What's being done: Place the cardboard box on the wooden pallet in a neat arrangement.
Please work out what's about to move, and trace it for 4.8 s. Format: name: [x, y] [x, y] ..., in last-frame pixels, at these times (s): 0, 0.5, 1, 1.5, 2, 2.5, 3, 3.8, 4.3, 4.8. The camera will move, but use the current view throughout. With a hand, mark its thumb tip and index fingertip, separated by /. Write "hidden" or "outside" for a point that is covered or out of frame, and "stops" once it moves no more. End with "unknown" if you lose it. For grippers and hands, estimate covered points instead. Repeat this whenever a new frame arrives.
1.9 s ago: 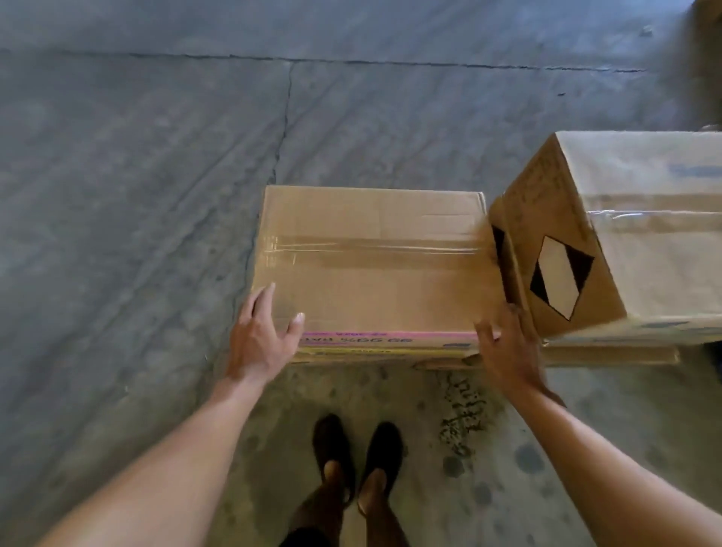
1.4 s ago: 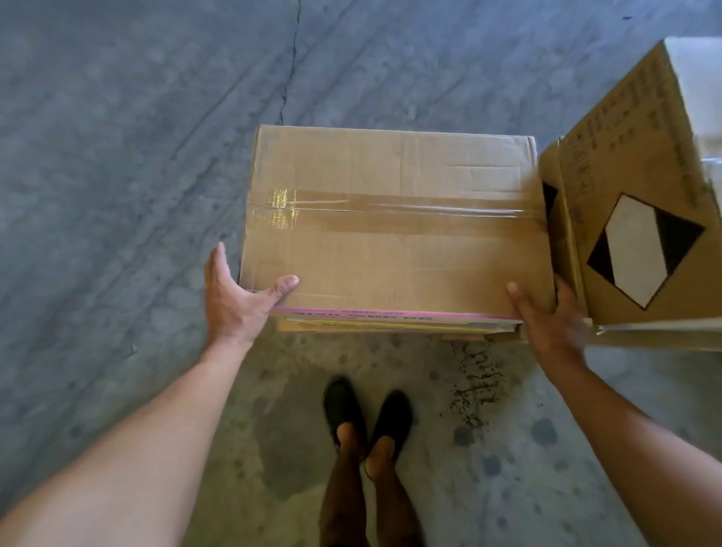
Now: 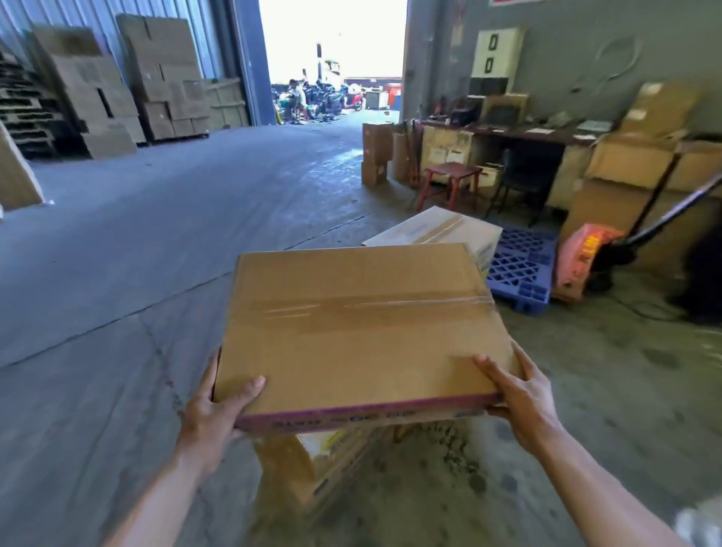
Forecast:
cardboard box with pink stripe: [363, 336] outside hidden outside outside outside outside outside outside outside
left hand: [273, 383]/[229, 346] [566, 536]/[460, 390] unknown
right hand: [474, 356]/[503, 336] outside unknown

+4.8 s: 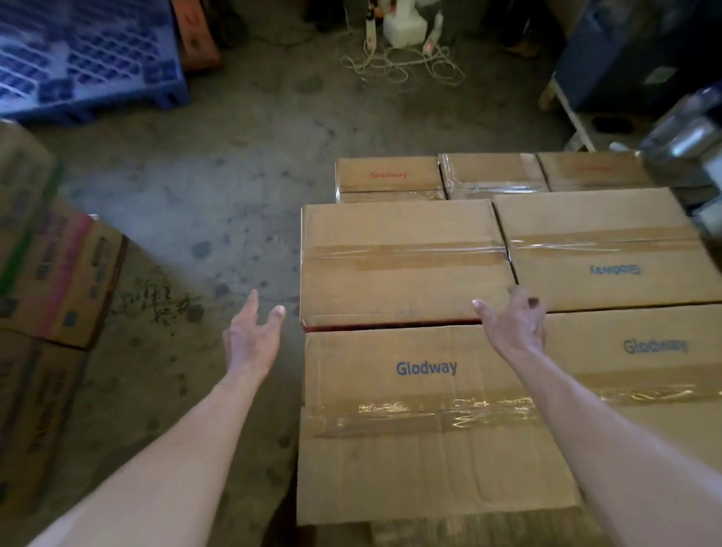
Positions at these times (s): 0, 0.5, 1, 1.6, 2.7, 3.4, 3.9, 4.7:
right hand: [478, 300]/[511, 290] [112, 435]/[256, 278] unknown

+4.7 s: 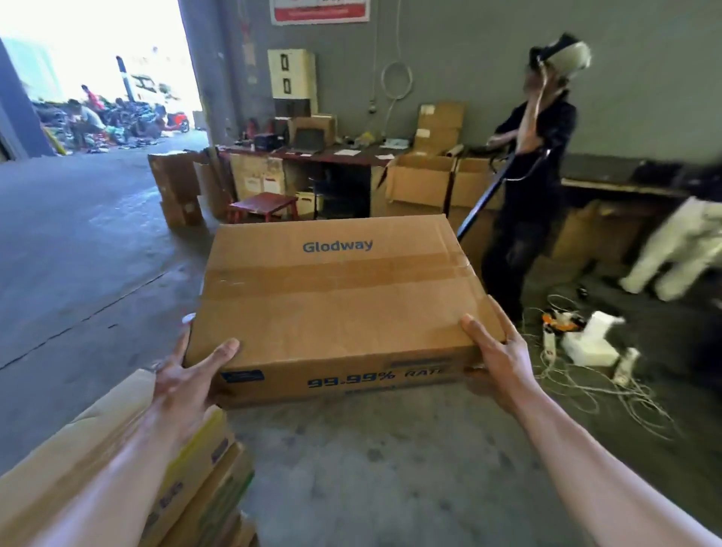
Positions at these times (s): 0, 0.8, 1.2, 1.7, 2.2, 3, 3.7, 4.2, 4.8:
Glodway cardboard box with blue stripe: [341, 307] outside hidden outside outside outside outside outside outside
left hand: [239, 343]/[191, 321] outside/[390, 488] outside outside/[586, 473] [695, 368]/[681, 326] outside outside outside outside

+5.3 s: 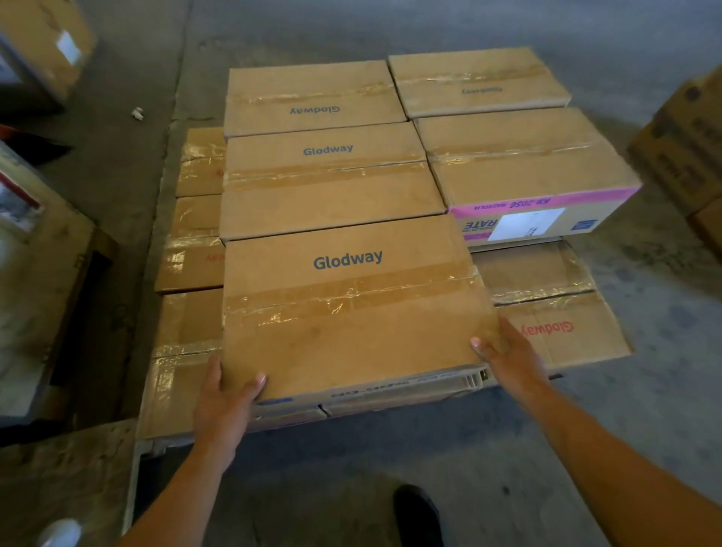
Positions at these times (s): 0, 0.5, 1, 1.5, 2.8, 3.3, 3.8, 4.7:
Glodway cardboard box with blue stripe: [355, 310] [427, 286] stops
left hand: [263, 372]/[221, 348] [287, 269]/[239, 201] unknown
right hand: [471, 337]/[488, 317] outside unknown

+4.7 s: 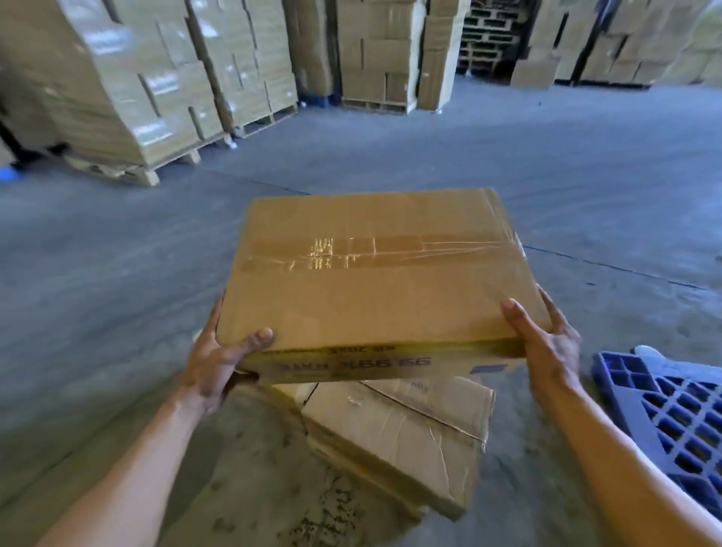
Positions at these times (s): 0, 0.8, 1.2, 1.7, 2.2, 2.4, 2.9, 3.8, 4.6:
cardboard box with yellow stripe: [378, 282] outside hidden hidden hidden hidden hidden hidden hidden
right hand: [508, 303]/[533, 282] outside unknown

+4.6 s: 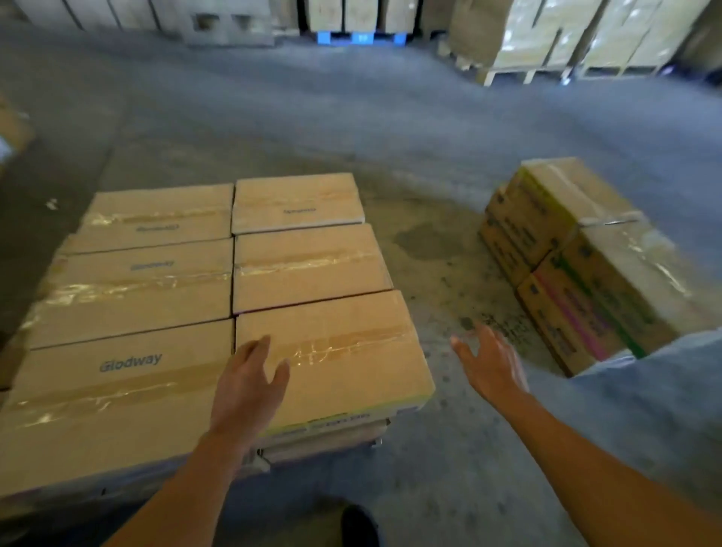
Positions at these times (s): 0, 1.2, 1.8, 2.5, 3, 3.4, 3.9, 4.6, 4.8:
creased Glodway box with green stripe: [637, 282] [637, 282] [637, 282] [642, 291] [642, 294] [655, 283] outside [704, 137] [635, 157]
left hand: [287, 360]/[266, 334] outside/[708, 133] [642, 202]/[633, 197] [596, 239]/[583, 230] [597, 242]/[573, 241] [617, 225]/[609, 222] [719, 135]/[705, 136] [670, 106]/[643, 103] [609, 134]/[567, 123]
right hand: [454, 336]/[474, 327] outside [711, 253]/outside [667, 314]/[685, 342] [683, 300]/[691, 327] [721, 279]/outside outside outside outside

